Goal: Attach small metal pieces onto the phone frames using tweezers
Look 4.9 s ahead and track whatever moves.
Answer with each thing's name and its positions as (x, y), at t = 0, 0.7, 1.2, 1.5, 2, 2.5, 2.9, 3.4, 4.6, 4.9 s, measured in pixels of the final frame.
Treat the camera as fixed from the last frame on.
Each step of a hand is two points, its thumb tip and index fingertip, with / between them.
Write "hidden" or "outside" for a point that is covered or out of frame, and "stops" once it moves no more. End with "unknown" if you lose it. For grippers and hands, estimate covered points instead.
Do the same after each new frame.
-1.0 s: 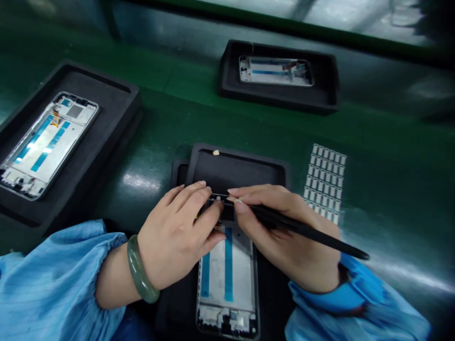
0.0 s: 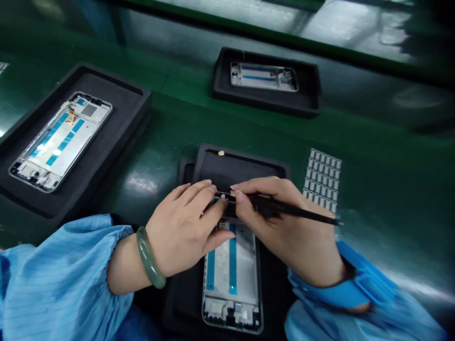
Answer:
black tweezers: (281, 207) (294, 204) (291, 201) (298, 197) (298, 210) (300, 215) (298, 215) (302, 212) (298, 203) (295, 207)
left hand: (234, 230)/(227, 200) (230, 232)/(228, 201) (227, 232)/(226, 201) (229, 232)/(227, 202) (228, 227)/(228, 200) (223, 197)/(225, 192) (222, 192)/(223, 192) (222, 190)/(222, 193) (220, 206)/(223, 193) (219, 207)/(222, 193)
right hand: (239, 194)/(239, 190) (240, 195)/(244, 186) (239, 191)/(245, 187) (242, 190)/(250, 187) (242, 199)/(250, 192) (241, 200)/(248, 198) (241, 201)/(248, 198) (243, 199)/(249, 197) (245, 193)/(251, 188) (245, 195)/(252, 189)

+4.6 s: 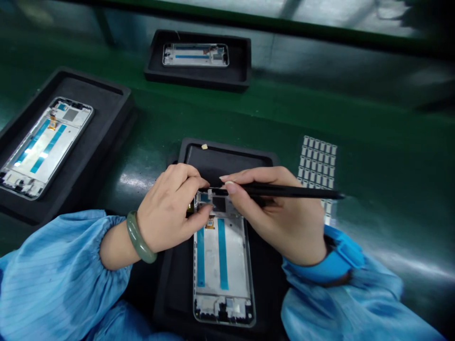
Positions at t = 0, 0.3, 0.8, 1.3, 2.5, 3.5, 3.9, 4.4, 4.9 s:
black tweezers: (279, 191) (276, 196) (275, 194) (272, 190) (238, 173) (303, 189) (308, 186) (307, 182) (357, 206)
black tray with phone frame: (224, 242) (224, 242) (224, 242) (224, 242) (224, 242) (221, 239) (223, 247) (227, 245) (263, 200)
left hand: (206, 201)/(208, 188) (205, 202)/(207, 188) (205, 203)/(204, 184) (204, 203)/(203, 186) (203, 200)/(203, 185) (192, 186)/(194, 168) (196, 185)/(200, 176) (206, 177)/(204, 174) (202, 181)/(205, 166)
right hand: (228, 186)/(233, 180) (228, 188)/(233, 181) (224, 190)/(227, 182) (227, 186)/(231, 180) (209, 181)/(210, 174) (268, 186)/(282, 193) (276, 181)/(289, 203) (263, 188)/(278, 201) unknown

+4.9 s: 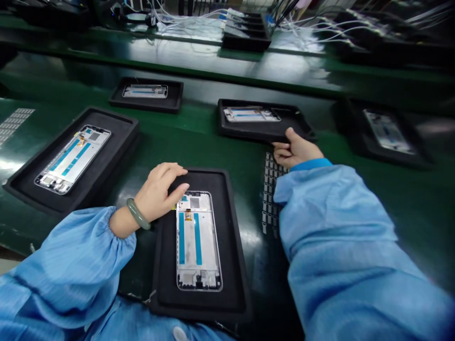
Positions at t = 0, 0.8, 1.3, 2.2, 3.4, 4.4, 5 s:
black tweezers: (286, 198) (348, 229) (335, 243) (331, 244) (324, 244) (330, 246) (297, 204)
black tray with phone frame: (205, 170) (204, 110) stops
small metal piece: hidden hidden hidden hidden hidden (280, 245) (248, 209)
left hand: (185, 184)/(188, 173) (183, 192)/(185, 191) (251, 272)/(254, 246) (274, 246)/(267, 229) (274, 248)/(265, 234) (271, 256)/(271, 235) (186, 190)/(189, 189)

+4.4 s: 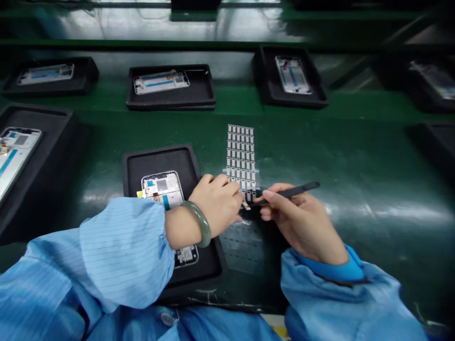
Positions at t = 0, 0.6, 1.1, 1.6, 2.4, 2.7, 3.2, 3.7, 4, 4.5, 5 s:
black tweezers: (286, 193) (245, 162) (203, 156) (187, 170) (187, 171) (188, 172) (189, 173) (192, 161) (181, 156) (179, 163) (178, 164)
small metal piece: (246, 205) (206, 179) (168, 166) (154, 176) (154, 178) (155, 178) (157, 178) (157, 176) hidden hidden hidden
left hand: (241, 217)/(240, 197) (151, 175)/(156, 173) (150, 176)/(156, 169) (152, 193)/(151, 184) (152, 193)/(152, 186) (152, 193)/(154, 186) (152, 191)/(158, 183) (159, 192)/(161, 181) stops
right hand: (261, 190)/(265, 192) (223, 161)/(230, 164) (184, 156)/(191, 154) (164, 172)/(175, 172) (165, 176)/(172, 174) (165, 177)/(173, 175) (167, 177)/(174, 176) (170, 162)/(177, 160) (161, 161)/(167, 157) (160, 168)/(162, 165) (160, 169)/(161, 166)

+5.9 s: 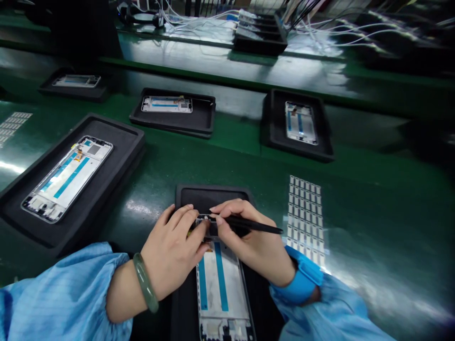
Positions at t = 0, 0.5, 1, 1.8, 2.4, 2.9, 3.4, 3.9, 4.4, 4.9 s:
black tweezers: (247, 224) (239, 223) (249, 221) (246, 227) (245, 229) (247, 221) (250, 217) (245, 215) (241, 211) (236, 217)
left hand: (205, 241)/(208, 222) (205, 240)/(209, 221) (203, 239)/(210, 222) (199, 227)/(205, 218) (200, 215)/(203, 216) (201, 212)/(200, 216) (202, 232)/(202, 214) stops
right hand: (219, 218)/(220, 217) (217, 217)/(216, 217) (222, 216)/(224, 214) (220, 219)/(221, 219) (218, 219)/(218, 219) (220, 214)/(221, 213) (220, 213)/(219, 208) (219, 212)/(218, 207) (216, 211)/(217, 208) (213, 213)/(211, 210)

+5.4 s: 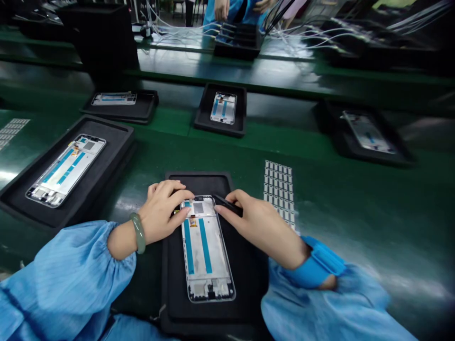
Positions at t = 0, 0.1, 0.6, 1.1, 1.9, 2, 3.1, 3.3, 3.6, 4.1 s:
black tweezers: (229, 205) (232, 203) (278, 183) (344, 141) (366, 246) (349, 253) (323, 255) (321, 255) (324, 255) (333, 259)
black tray with phone frame: (206, 247) (207, 248) (226, 208) (299, 128) (318, 126) stops
black tray with phone frame: (223, 109) (223, 109) (223, 109) (222, 104) (216, 150) (215, 166) (208, 255) stops
clear sheet of small metal pieces: (279, 193) (279, 193) (279, 193) (279, 193) (279, 193) (279, 193) (279, 193) (271, 201) (274, 202) (274, 204)
left hand: (188, 207)/(192, 200) (188, 209)/(194, 207) (180, 182)/(181, 164) (204, 138)/(211, 123) (201, 188)/(202, 189) (200, 208)/(201, 210) (269, 283)/(272, 258) (269, 283)/(272, 258) (270, 278)/(272, 257) (265, 255)/(263, 250)
right hand: (222, 205)/(229, 205) (224, 204)/(231, 203) (260, 186)/(269, 181) (320, 136)/(315, 139) (328, 233)/(328, 233) (319, 240)/(321, 239) (290, 244)/(294, 245) (287, 243)/(291, 247) (294, 245)/(296, 246) (296, 246)/(299, 247)

